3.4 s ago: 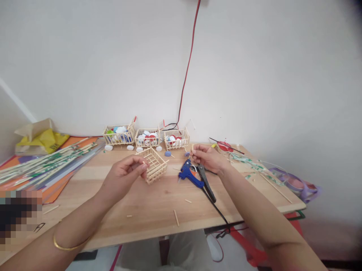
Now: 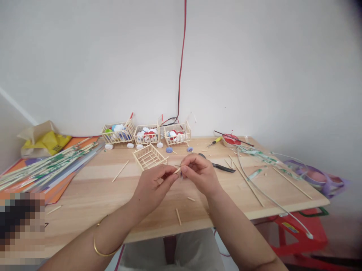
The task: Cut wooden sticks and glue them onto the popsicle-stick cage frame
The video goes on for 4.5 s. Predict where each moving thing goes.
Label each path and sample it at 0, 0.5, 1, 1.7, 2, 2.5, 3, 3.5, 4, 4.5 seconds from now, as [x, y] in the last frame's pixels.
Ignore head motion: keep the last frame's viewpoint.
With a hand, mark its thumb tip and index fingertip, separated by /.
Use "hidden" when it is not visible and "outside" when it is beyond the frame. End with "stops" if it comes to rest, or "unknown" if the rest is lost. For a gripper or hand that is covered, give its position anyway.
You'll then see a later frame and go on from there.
short wooden stick: [176, 172] [178, 174] [176, 172] [172, 171] [173, 168] [175, 166] [175, 167] [175, 166] [170, 166] [169, 169]
short wooden stick: [179, 170] [180, 172] [178, 171] [172, 170] [174, 166] [175, 165] [176, 164] [176, 164] [171, 165] [170, 170]
left hand: [176, 175]/[179, 177] [178, 176]/[182, 181] [175, 174]/[178, 179] [176, 175]/[174, 169] [175, 173]/[176, 167] [174, 172]/[176, 165] [172, 171]/[177, 164] [172, 171]/[177, 164] [173, 170]/[174, 165] [170, 166]/[171, 170]
right hand: [181, 168]/[184, 169] [184, 170]/[180, 171] [181, 172]/[181, 171] [179, 170]/[179, 171] [181, 167]/[181, 169] [180, 166]/[180, 167] [180, 165]/[180, 167] [180, 166]/[180, 167] [177, 168]/[177, 168] [173, 176]/[174, 173]

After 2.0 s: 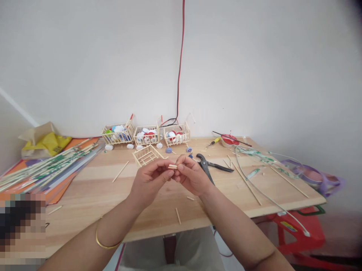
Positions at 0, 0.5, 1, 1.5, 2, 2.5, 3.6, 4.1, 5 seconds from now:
left hand: [174, 172]/[175, 166] [173, 171]/[175, 165] [171, 171]/[176, 164] [172, 171]/[176, 163] [172, 170]/[173, 164] [170, 166]/[171, 170] [170, 172]/[173, 164] [171, 169]/[170, 168] [173, 170]/[173, 170]
right hand: [180, 167]/[180, 168] [179, 165]/[179, 167] [179, 165]/[179, 167] [179, 165]/[179, 167] [176, 167]/[176, 168] [173, 176]/[174, 172] [179, 170]/[181, 169] [178, 175]/[181, 165] [176, 170]/[178, 170]

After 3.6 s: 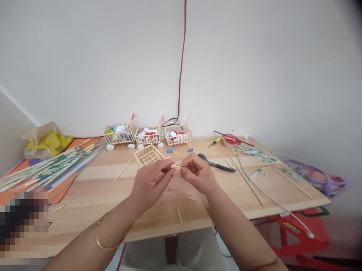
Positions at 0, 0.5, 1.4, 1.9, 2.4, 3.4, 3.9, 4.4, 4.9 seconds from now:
black cutting pliers: [209, 163] [209, 163] [209, 163] [209, 163] [209, 163] [209, 163] [209, 163] [209, 163] [208, 173]
short wooden stick: [176, 166] [178, 165] [173, 167] [173, 171] [174, 171] [172, 171] [171, 168] [175, 172] [178, 174]
left hand: [171, 172]/[175, 164] [173, 169]/[171, 168] [175, 170]/[175, 170] [171, 164]/[168, 170] [173, 167]/[172, 173] [175, 168]/[175, 172] [175, 169]/[175, 172] [175, 171]/[177, 175] [181, 175]/[181, 179]
right hand: [180, 170]/[183, 169] [180, 175]/[182, 165] [178, 170]/[180, 170] [175, 177]/[175, 173] [174, 176]/[177, 173] [174, 178]/[176, 177] [173, 176]/[175, 177] [198, 172]/[201, 159] [214, 164]/[222, 158]

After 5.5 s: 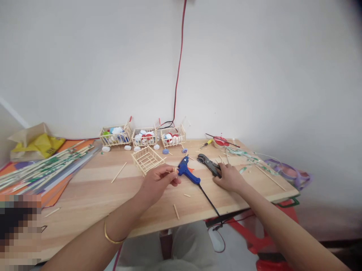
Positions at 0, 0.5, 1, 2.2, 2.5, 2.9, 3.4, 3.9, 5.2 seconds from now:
black cutting pliers: [210, 166] [205, 163] [187, 171] [195, 168] [199, 162] [193, 159] [193, 163] [192, 169] [189, 178]
short wooden stick: [175, 172] [179, 177] hidden [178, 175] [179, 178] hidden hidden hidden hidden
short wooden stick: [176, 173] [180, 180] hidden [180, 175] [181, 178] [180, 176] [181, 179] [178, 173] [174, 174]
small white glue stick: [195, 155] [196, 148] [178, 157] [181, 196] stops
left hand: [178, 173]/[178, 179] [183, 180]/[186, 184] [184, 183]/[186, 186] [181, 178]/[181, 183] [182, 183]/[182, 185] [173, 185]/[174, 189] [180, 180]/[183, 181] [180, 175]/[180, 178] [177, 176]/[180, 181]
right hand: [216, 176]/[218, 168] [205, 184]/[210, 170] [193, 193]/[189, 167] [198, 185]/[193, 173] [188, 180]/[190, 172] [185, 174]/[187, 168] [185, 178]/[186, 172] [188, 185]/[189, 170] [188, 192]/[188, 181]

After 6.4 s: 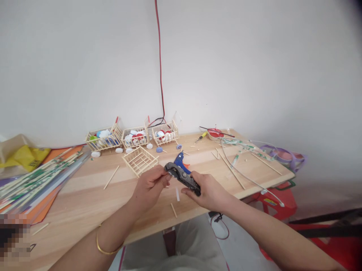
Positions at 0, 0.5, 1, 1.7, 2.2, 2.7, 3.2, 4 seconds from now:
black cutting pliers: [183, 177] [188, 169] [181, 176] [181, 177] [182, 177] [203, 156] [203, 155] [201, 153]
short wooden stick: hidden [169, 170] hidden hidden hidden [169, 169] [165, 167] [160, 162]
left hand: [170, 177]/[172, 183] [169, 172]/[173, 173] [168, 173]/[170, 179] [168, 175]/[169, 183] [168, 174]/[171, 181] [167, 172]/[172, 166] [168, 170]/[167, 166] [164, 167]/[160, 164]
right hand: [185, 190]/[191, 187] [185, 184]/[189, 174] [183, 190]/[188, 177] [184, 189]/[190, 178] [183, 191]/[193, 186] [200, 164]/[210, 160] [199, 159]/[208, 153] [188, 164]/[186, 163]

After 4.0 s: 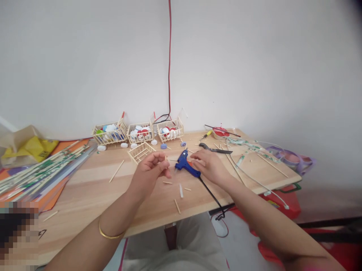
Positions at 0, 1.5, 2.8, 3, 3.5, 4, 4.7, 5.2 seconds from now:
unfinished wooden stick cage frame: [141, 154] [141, 154] [141, 154] [141, 154] [144, 161] [141, 161] [151, 154] [152, 154]
blue hot glue gun: [184, 163] [184, 163] [184, 163] [184, 162] [190, 163] [178, 144] [179, 158] [180, 156]
short wooden stick: [167, 183] [163, 154] [158, 184] stops
short wooden stick: [166, 158] [139, 155] hidden hidden hidden hidden hidden hidden
left hand: [169, 163]/[166, 160] [140, 159]/[141, 157] [136, 155]/[134, 157] [134, 154]/[133, 155] [140, 161]/[140, 165] [138, 156]/[142, 156] [152, 150]/[150, 150] [150, 151]/[150, 150]
right hand: [193, 161]/[190, 160] [165, 156]/[166, 156] [173, 159]/[176, 159] [180, 165]/[185, 160] [193, 169]/[194, 168] [175, 149]/[170, 155] [175, 162]/[179, 166] [177, 160]/[179, 163]

